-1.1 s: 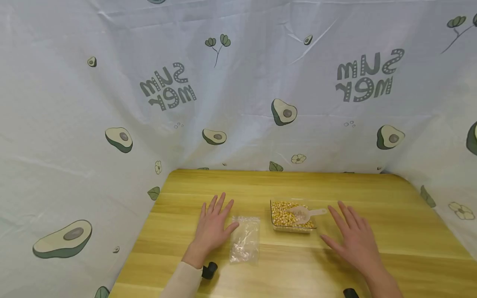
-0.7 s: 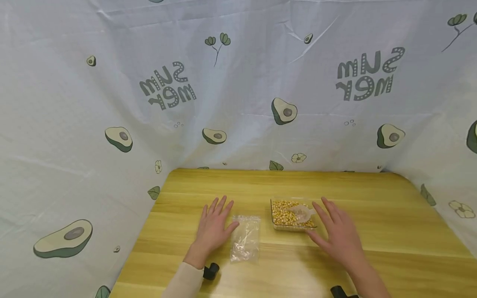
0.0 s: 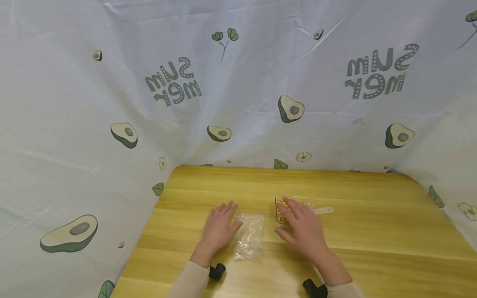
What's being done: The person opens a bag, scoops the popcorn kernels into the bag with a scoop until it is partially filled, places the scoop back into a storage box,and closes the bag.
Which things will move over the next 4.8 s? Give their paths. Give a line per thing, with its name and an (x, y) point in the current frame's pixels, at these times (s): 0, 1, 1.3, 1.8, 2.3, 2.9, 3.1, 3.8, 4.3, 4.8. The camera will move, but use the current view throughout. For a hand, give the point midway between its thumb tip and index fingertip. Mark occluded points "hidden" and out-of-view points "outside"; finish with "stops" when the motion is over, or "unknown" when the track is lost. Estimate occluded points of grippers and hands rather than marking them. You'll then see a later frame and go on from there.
clear plastic zip bag: (249, 237) (249, 237) (249, 237) (249, 237) (245, 241) (246, 245) (244, 244) (252, 236) (262, 234) (270, 235)
left hand: (248, 215) (250, 219) (249, 223) (244, 222) (241, 224) (240, 221) (242, 217) (250, 212) (259, 214) (270, 215)
right hand: (285, 218) (267, 224) (266, 225) (268, 224) (266, 227) (267, 229) (266, 229) (275, 224) (288, 215) (293, 221)

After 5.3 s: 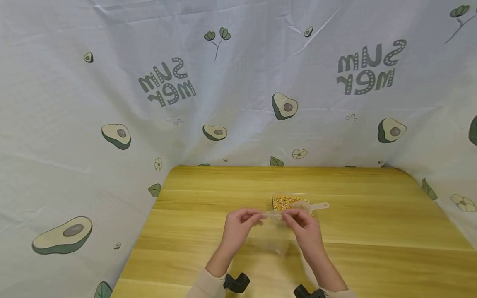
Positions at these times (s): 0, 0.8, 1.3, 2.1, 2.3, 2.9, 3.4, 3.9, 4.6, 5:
left hand: (272, 216) (278, 222) (267, 211) (284, 221) (284, 221) (282, 222) (283, 220) (282, 220) (282, 220) (277, 219)
right hand: (293, 216) (288, 223) (287, 227) (284, 226) (282, 228) (281, 228) (281, 225) (282, 220) (282, 222) (287, 221)

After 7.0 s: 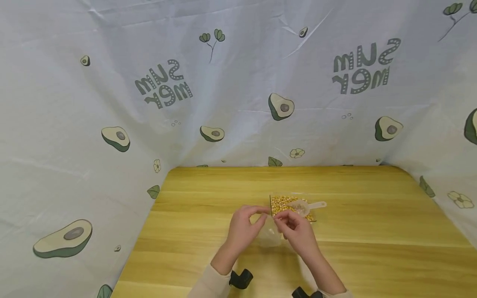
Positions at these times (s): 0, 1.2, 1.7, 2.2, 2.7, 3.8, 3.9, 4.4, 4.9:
clear plastic zip bag: (269, 231) (266, 228) (267, 227) (265, 226) (266, 226) (262, 228) (262, 226) (260, 223) (256, 219)
left hand: (278, 214) (270, 216) (271, 219) (270, 215) (268, 218) (265, 217) (264, 217) (260, 212) (256, 210)
right hand: (283, 221) (282, 222) (283, 222) (281, 220) (281, 220) (279, 216) (280, 216) (294, 214) (322, 217)

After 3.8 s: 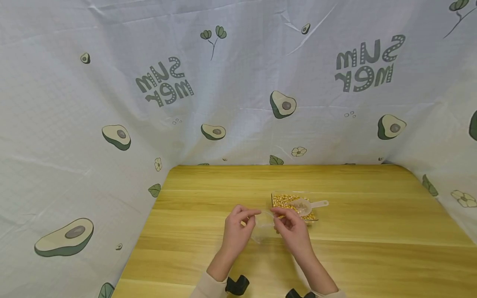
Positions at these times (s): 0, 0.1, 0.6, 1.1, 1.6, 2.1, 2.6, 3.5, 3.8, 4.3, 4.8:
clear plastic zip bag: (264, 227) (264, 225) (261, 222) (258, 218) (257, 218) (257, 218) (257, 216) (257, 208) stops
left hand: (266, 216) (266, 216) (262, 211) (258, 209) (256, 209) (257, 210) (256, 207) (256, 199) stops
right hand: (281, 215) (282, 215) (296, 213) (324, 216) (331, 212) (326, 208) (327, 210) (330, 215) (335, 209) (331, 207) (335, 208)

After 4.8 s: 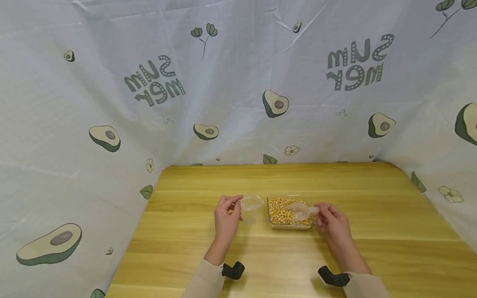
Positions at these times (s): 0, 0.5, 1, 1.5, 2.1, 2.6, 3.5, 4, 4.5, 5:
translucent plastic scoop: (303, 211) (301, 211) (299, 210) (299, 211) (297, 208) (295, 202) (277, 200) (273, 201) stops
right hand: (328, 206) (330, 207) (333, 207) (334, 209) (336, 208) (333, 202) (316, 197) (311, 196) (308, 195) (306, 195)

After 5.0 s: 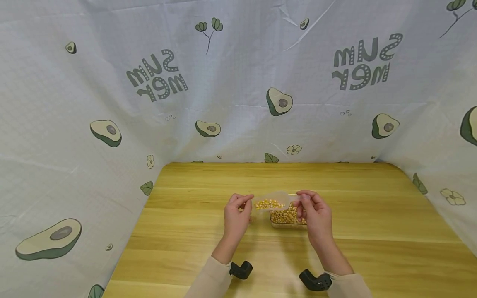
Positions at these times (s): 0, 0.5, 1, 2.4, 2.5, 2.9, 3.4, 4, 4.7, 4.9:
translucent plastic scoop: (275, 201) (276, 201) (278, 202) (299, 204) (300, 204) (302, 206) (303, 208) (304, 208) (308, 208) (312, 207)
left hand: (262, 199) (262, 200) (261, 199) (254, 203) (254, 203) (254, 206) (262, 203) (261, 201) (252, 204) (251, 204)
right hand: (309, 195) (311, 195) (313, 196) (338, 201) (338, 202) (339, 203) (340, 205) (340, 207) (342, 207) (344, 204)

